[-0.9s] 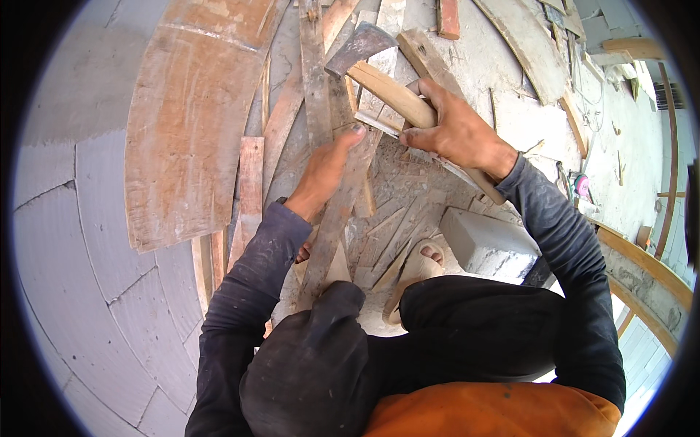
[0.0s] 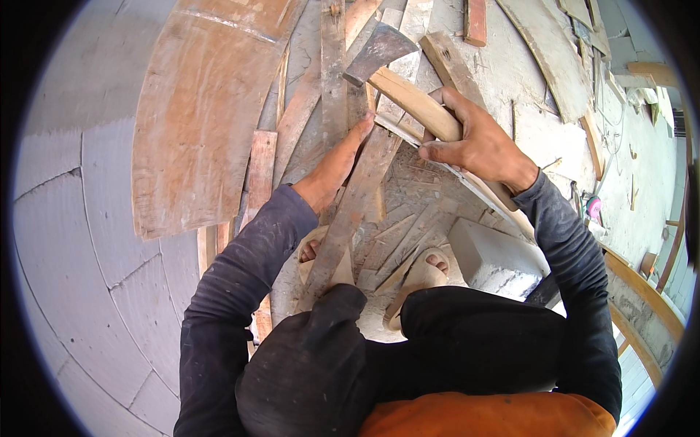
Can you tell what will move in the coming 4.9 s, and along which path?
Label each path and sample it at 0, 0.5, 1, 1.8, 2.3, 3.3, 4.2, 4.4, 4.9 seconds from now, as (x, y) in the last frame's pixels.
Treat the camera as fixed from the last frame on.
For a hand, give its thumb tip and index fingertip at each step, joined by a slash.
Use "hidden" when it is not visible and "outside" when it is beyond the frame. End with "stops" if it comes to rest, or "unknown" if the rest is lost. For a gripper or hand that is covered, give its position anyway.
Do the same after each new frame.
hatchet with wooden handle: (400, 91) (417, 36) (338, 132) (353, 168) (391, 138) (417, 138) (449, 133) (424, 183) (433, 184)
long weathered wooden plank: (325, 265) (362, 235) (318, 321) (312, 314) (307, 316) (301, 303) (318, 263) (314, 268) (312, 272)
thin gray plywood strip: (462, 177) (464, 192) (430, 179) (454, 220) (455, 236) (468, 238) (467, 182) (456, 157) (456, 157)
left hand: (366, 115)/(380, 124) (399, 120)/(398, 149) (382, 141)/(384, 133) (313, 334)/(294, 326) (309, 339)/(288, 327) (297, 325)/(281, 312) (300, 311)/(292, 276) (298, 307)/(292, 275) (299, 314)/(289, 285)
right hand: (423, 152)/(429, 111) (429, 85)/(439, 60) (372, 133)/(353, 110) (405, 159)/(357, 141) (460, 140)/(411, 117) (473, 152)/(435, 126) (452, 205)/(486, 151) (458, 207)/(468, 170) (474, 200)/(473, 165)

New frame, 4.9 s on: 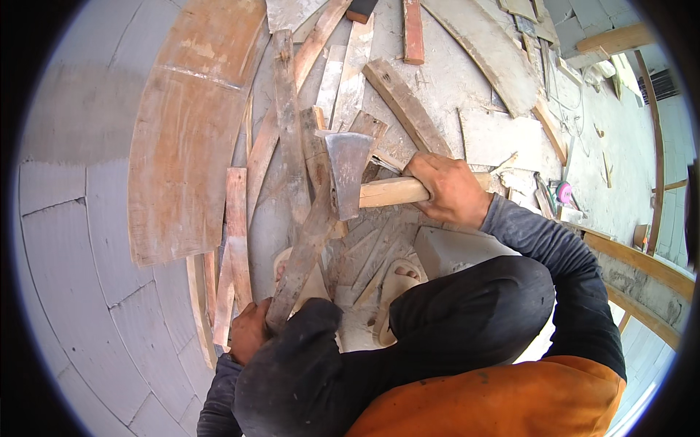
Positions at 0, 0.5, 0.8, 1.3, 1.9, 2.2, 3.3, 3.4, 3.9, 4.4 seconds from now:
hatchet with wooden handle: (377, 193) (404, 172) (408, 155) (420, 150) (420, 159) (417, 156) (448, 136) (421, 154) (388, 112) (387, 118)
long weathered wooden plank: (289, 287) (284, 295) (281, 294) (274, 296) (271, 292) (282, 292) (281, 291) (285, 293) (294, 269) (285, 276)
thin gray plywood strip: (392, 164) (392, 164) (392, 164) (392, 164) (392, 164) (392, 164) (392, 164) (392, 164) (437, 193) (440, 187)
left hand: (279, 326)/(268, 300) (286, 332)/(266, 302) (283, 333)/(260, 307) (277, 338)/(257, 317) (273, 336)/(253, 314) (279, 332)/(260, 314) (297, 306)/(278, 284) (297, 318)/(279, 295) (290, 308)/(276, 285) (329, 148)/(323, 154)
right hand: (419, 203)/(410, 171) (429, 190)/(430, 167) (428, 179)/(433, 159) (436, 182)/(441, 157) (434, 184)/(441, 163) (431, 177)/(439, 157) (456, 167)/(451, 145) (437, 175)/(433, 155) (387, 164)/(412, 134) (392, 170)/(406, 138)

